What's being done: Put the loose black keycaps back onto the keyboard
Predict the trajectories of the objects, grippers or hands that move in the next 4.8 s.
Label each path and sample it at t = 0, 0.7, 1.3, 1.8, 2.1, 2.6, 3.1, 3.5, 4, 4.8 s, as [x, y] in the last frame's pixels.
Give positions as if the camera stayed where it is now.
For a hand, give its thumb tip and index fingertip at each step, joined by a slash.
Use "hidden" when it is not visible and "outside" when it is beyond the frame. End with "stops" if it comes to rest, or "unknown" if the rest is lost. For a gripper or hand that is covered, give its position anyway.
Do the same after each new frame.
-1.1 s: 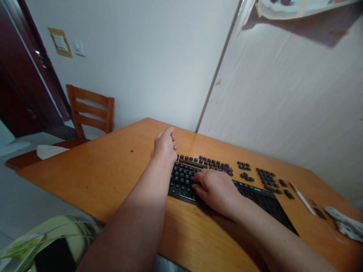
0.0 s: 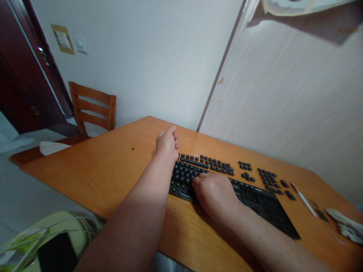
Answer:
right hand: [199, 185]/[199, 191] [200, 190]/[197, 192] [198, 191]/[194, 187] [205, 191]/[203, 191] [204, 192]/[198, 191] [204, 192]/[196, 190] [203, 191]/[196, 191] [213, 170]/[207, 170] [209, 156]/[208, 156] [202, 158]/[201, 157]

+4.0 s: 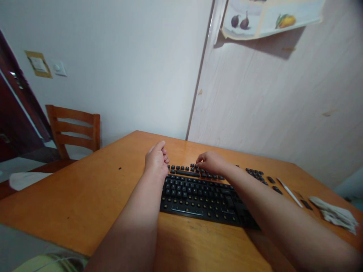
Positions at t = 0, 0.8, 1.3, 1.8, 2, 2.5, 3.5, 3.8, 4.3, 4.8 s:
black keycap: [192, 165] [192, 164] [192, 163] [194, 182] [194, 192] [191, 195] stops
right hand: [199, 165]/[198, 165] [193, 167]/[193, 166] [193, 165]/[193, 164] [195, 186]/[194, 184] [196, 196]/[194, 193] [194, 198]/[194, 200] [198, 204]/[192, 198] [200, 209]/[191, 194] [199, 210]/[190, 195] [203, 206]/[199, 202]

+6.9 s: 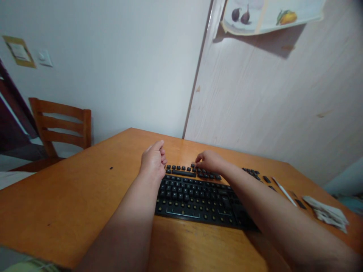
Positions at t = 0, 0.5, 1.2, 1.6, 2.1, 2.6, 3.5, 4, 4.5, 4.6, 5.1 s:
black keycap: [193, 165] [193, 165] [192, 165] [193, 171] [195, 197] stops
right hand: [196, 165]/[197, 165] [194, 168]/[194, 166] [194, 167]/[194, 166] [197, 174]/[196, 173] [198, 200]/[200, 203] [198, 199]/[201, 205] [196, 196]/[196, 199] [196, 196]/[197, 200] [198, 197]/[197, 201] [198, 198]/[198, 202] [198, 200]/[198, 204]

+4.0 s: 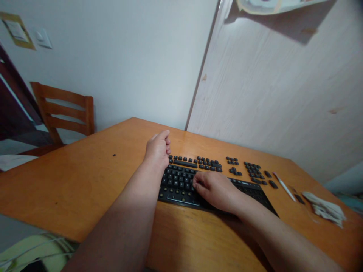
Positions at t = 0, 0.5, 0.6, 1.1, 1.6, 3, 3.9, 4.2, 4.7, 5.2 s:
left hand: [170, 132]/[166, 137] [170, 132]/[166, 137] [170, 132]/[166, 137] [170, 132]/[166, 137] [170, 132]/[166, 137] [171, 133]/[168, 138] [174, 133]/[169, 138] [176, 135]/[172, 141] stops
right hand: [197, 185]/[197, 189] [198, 187]/[197, 190] [198, 187]/[198, 191] [199, 189]/[198, 193] [198, 191]/[199, 196] [200, 194]/[200, 200] [216, 190]/[202, 186] [210, 196]/[194, 190] [207, 195]/[195, 192] [207, 193]/[195, 189]

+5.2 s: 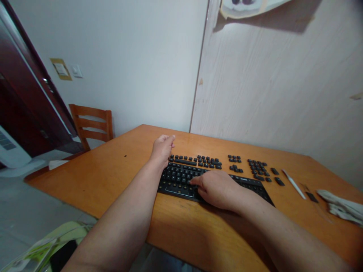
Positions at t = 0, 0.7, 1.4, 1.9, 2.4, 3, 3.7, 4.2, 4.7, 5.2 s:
black keycap: [199, 157] [199, 157] [199, 157] [199, 156] [199, 156] [199, 155] [198, 163] [196, 182] stops
right hand: [200, 187]/[191, 184] [218, 159]/[217, 161] [207, 157]/[207, 157] [200, 158]/[200, 157] [200, 157]/[200, 157] [200, 158]/[201, 158] [198, 166]/[199, 165] [197, 185]/[198, 185] [197, 185]/[199, 188] [200, 187]/[200, 191]

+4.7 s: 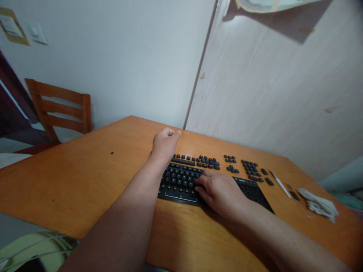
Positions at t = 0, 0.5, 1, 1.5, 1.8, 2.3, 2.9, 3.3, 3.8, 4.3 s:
right hand: [199, 188]/[200, 190] [202, 190]/[200, 194] [205, 199]/[196, 184] [204, 197]/[196, 186] [207, 195]/[201, 194] [206, 197]/[201, 198] [212, 185]/[203, 182] [217, 163]/[213, 163] [205, 157]/[204, 156] [201, 159]/[202, 158]

